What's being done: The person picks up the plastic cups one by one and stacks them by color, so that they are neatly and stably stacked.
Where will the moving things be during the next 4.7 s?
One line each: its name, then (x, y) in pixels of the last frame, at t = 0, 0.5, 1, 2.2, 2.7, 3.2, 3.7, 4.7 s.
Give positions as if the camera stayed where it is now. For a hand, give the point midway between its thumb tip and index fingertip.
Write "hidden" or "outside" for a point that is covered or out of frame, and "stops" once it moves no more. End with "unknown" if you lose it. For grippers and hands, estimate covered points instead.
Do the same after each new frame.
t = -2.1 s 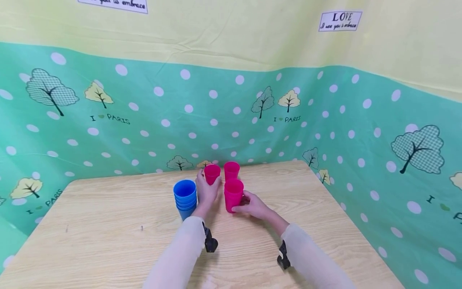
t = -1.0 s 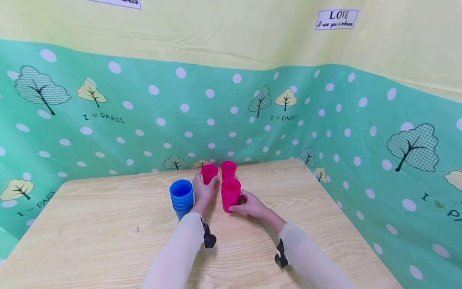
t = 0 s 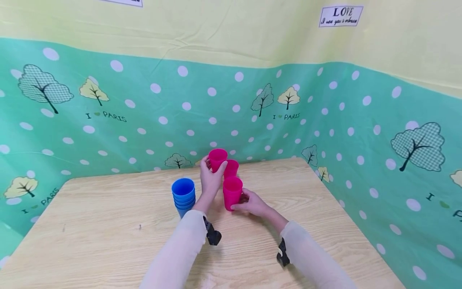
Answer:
pink plastic cup: (218, 161) (225, 156) (229, 158) (233, 170) (233, 178) (233, 186) stops
left hand: (214, 158) (221, 154) (226, 155) (230, 167) (230, 173) (230, 182) (230, 189) (230, 189)
right hand: (230, 202) (230, 201) (230, 202) (229, 201) (229, 202) (229, 202) (230, 202) (240, 167)

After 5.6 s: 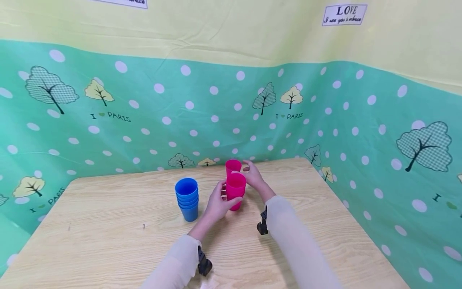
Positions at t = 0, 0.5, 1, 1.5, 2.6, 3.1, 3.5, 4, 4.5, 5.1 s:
pink plastic cup: (233, 168) (232, 168) (235, 168) (239, 167) (245, 158) (247, 155) (245, 157) (242, 162) (235, 169) (235, 175)
right hand: (237, 166) (234, 168) (236, 166) (240, 163) (248, 150) (250, 148) (249, 148) (245, 153) (239, 162) (237, 170)

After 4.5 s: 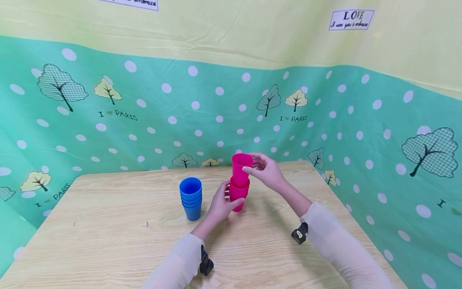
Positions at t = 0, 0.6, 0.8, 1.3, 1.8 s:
pink plastic cup: (241, 169) (241, 175) (240, 177) (240, 183) (239, 183)
right hand: (243, 162) (241, 171) (241, 173) (241, 180) (242, 181)

